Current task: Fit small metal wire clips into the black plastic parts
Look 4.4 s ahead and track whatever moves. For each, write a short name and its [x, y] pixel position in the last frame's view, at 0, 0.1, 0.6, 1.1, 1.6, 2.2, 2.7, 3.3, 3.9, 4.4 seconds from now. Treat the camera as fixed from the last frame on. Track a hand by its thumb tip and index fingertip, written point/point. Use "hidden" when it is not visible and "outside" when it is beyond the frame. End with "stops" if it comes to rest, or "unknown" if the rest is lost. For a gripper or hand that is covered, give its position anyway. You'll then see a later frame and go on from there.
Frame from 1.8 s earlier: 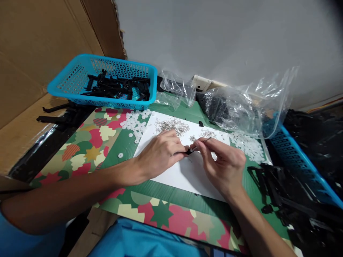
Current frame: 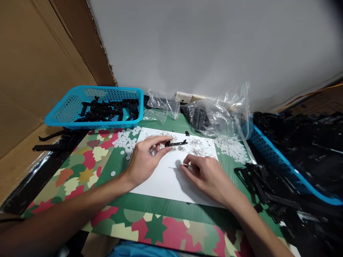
black plastic lever part: [175, 143] [175, 144] [171, 142] [181, 152] [185, 155] [183, 152] [171, 135] [152, 122] [154, 123] [157, 127]
thin metal pick tool: [187, 165] [187, 165] [184, 164] [200, 163] [197, 170] [201, 163] [203, 155] [196, 158] [184, 151] [171, 152]
left hand: [171, 147]/[172, 140] [171, 146]/[172, 140] [172, 146]/[173, 141] [180, 159]/[179, 162] [183, 161]/[183, 165] [181, 158]/[181, 163] [171, 144]/[173, 143] [155, 129]/[155, 130] [155, 129]/[157, 131] [154, 129]/[158, 132]
right hand: [183, 166]/[187, 171] [181, 168]/[184, 167] [184, 168]/[180, 170] [187, 161]/[187, 163] [189, 165]/[184, 165] [193, 159]/[190, 157] [195, 158]/[198, 164] [189, 155]/[192, 158] [182, 152]/[180, 152] [174, 154]/[172, 157]

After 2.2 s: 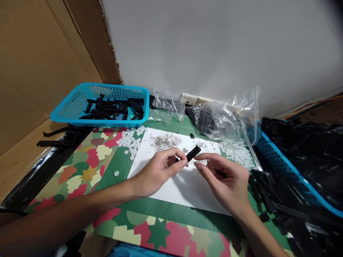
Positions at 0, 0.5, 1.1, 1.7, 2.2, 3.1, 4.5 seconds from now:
black plastic lever part: [190, 155] [178, 137] [158, 123] [160, 124] [163, 128] [185, 175] [175, 159]
thin metal pick tool: [208, 167] [209, 159] [200, 161] [189, 154] [175, 153] [195, 154] [195, 152]
left hand: [188, 161]/[187, 166] [177, 147]/[179, 145] [161, 130]/[161, 131] [161, 130]/[162, 132] [161, 130]/[164, 134] [183, 155]/[183, 170] [178, 165]/[179, 160]
right hand: [199, 163]/[196, 161] [201, 162]/[203, 168] [194, 158]/[196, 162] [186, 154]/[184, 154] [178, 157]/[175, 159] [185, 157]/[184, 157] [191, 155]/[193, 165]

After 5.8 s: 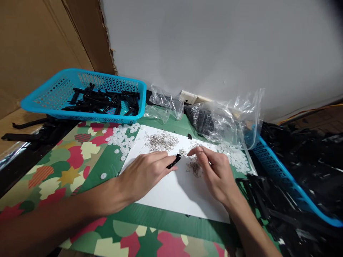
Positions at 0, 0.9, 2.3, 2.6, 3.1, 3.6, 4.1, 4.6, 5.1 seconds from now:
black plastic lever part: [172, 163] [174, 163] [169, 164] [169, 164] [169, 165] [169, 164] [168, 153] [170, 156] [163, 148]
thin metal pick tool: [200, 151] [192, 150] [193, 150] [190, 151] [190, 151] [200, 148] [210, 148] [226, 149] [220, 152]
left hand: [175, 168]/[177, 163] [174, 168]/[176, 166] [168, 167]/[178, 162] [171, 168]/[179, 165] [170, 168]/[178, 163] [175, 165]/[181, 162] [173, 156]/[175, 153] [174, 157]/[174, 154] [166, 150]/[167, 146]
right hand: [196, 150]/[189, 160] [185, 146]/[171, 149] [193, 141]/[176, 149] [190, 141]/[174, 148] [186, 143]/[171, 144] [208, 139]/[189, 140] [212, 136]/[201, 134] [246, 139]/[211, 139] [242, 138]/[214, 140]

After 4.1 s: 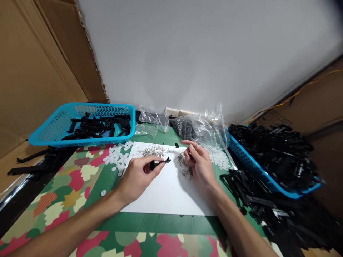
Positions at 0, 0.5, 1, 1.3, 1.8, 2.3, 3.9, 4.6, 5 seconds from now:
black plastic lever part: [159, 163] [159, 164] [153, 159] [156, 159] [163, 165] [231, 180] hidden hidden hidden
thin metal pick tool: [191, 153] [201, 151] [197, 155] hidden hidden hidden hidden hidden [175, 165]
left hand: [163, 164]/[165, 162] [163, 165]/[164, 163] [155, 160]/[156, 156] [158, 161]/[158, 156] [165, 168]/[168, 162] [169, 180]/[176, 157] [126, 123]/[114, 125] [127, 122]/[116, 120] [116, 109]/[106, 111]
right hand: [190, 143]/[183, 142] [212, 141]/[190, 145] [210, 141]/[192, 145] [209, 139]/[194, 144] [177, 162]/[173, 164] [239, 188]/[241, 183] unknown

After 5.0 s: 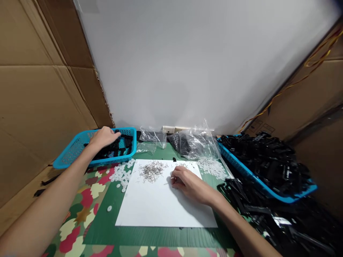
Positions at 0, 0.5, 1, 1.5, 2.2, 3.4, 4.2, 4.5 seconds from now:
black plastic lever part: hidden [159, 158] [166, 180] [167, 184] [169, 185] [164, 187] [167, 180] [165, 178]
thin metal pick tool: [173, 178] [189, 166] [189, 167] [188, 173] [185, 187] [181, 186] [187, 179] [186, 182]
left hand: [121, 132]/[113, 135] [162, 158]/[159, 162] [170, 180]/[171, 177] [170, 175]/[173, 184] [170, 177]/[169, 181] [169, 177]/[168, 185] [167, 175]/[173, 179] [166, 173]/[171, 178]
right hand: [176, 183]/[176, 185] [180, 168]/[177, 168] [180, 169]/[178, 168] [176, 175]/[177, 171] [170, 179]/[170, 172] [174, 179]/[170, 179] [178, 173]/[178, 174] [179, 175]/[177, 176]

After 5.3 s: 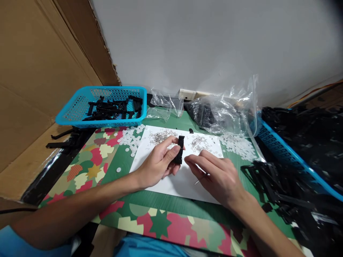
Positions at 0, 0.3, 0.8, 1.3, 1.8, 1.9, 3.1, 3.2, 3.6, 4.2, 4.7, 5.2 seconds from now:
thin metal pick tool: [200, 179] [202, 180] [204, 174] [209, 171] [213, 173] [213, 173] [218, 133] [211, 138] [192, 143] [189, 144] stops
left hand: [182, 145]/[183, 151] [182, 148]/[183, 150] [182, 147]/[182, 154] [181, 146]/[184, 154] [182, 146]/[180, 157] [183, 146]/[180, 158] [181, 156]/[180, 153] [180, 157]/[181, 153] [180, 157]/[181, 156] [179, 157]/[181, 158] [178, 156]/[181, 158] [176, 155]/[178, 160]
right hand: [195, 160]/[188, 162] [192, 161]/[184, 162] [188, 163]/[183, 165] [191, 161]/[190, 162] [194, 161]/[194, 152] [195, 161]/[195, 144] [213, 137]/[206, 134] [207, 140]/[200, 139] [188, 144]/[189, 149] [186, 147]/[185, 153] [184, 146]/[186, 156] [185, 148]/[187, 158]

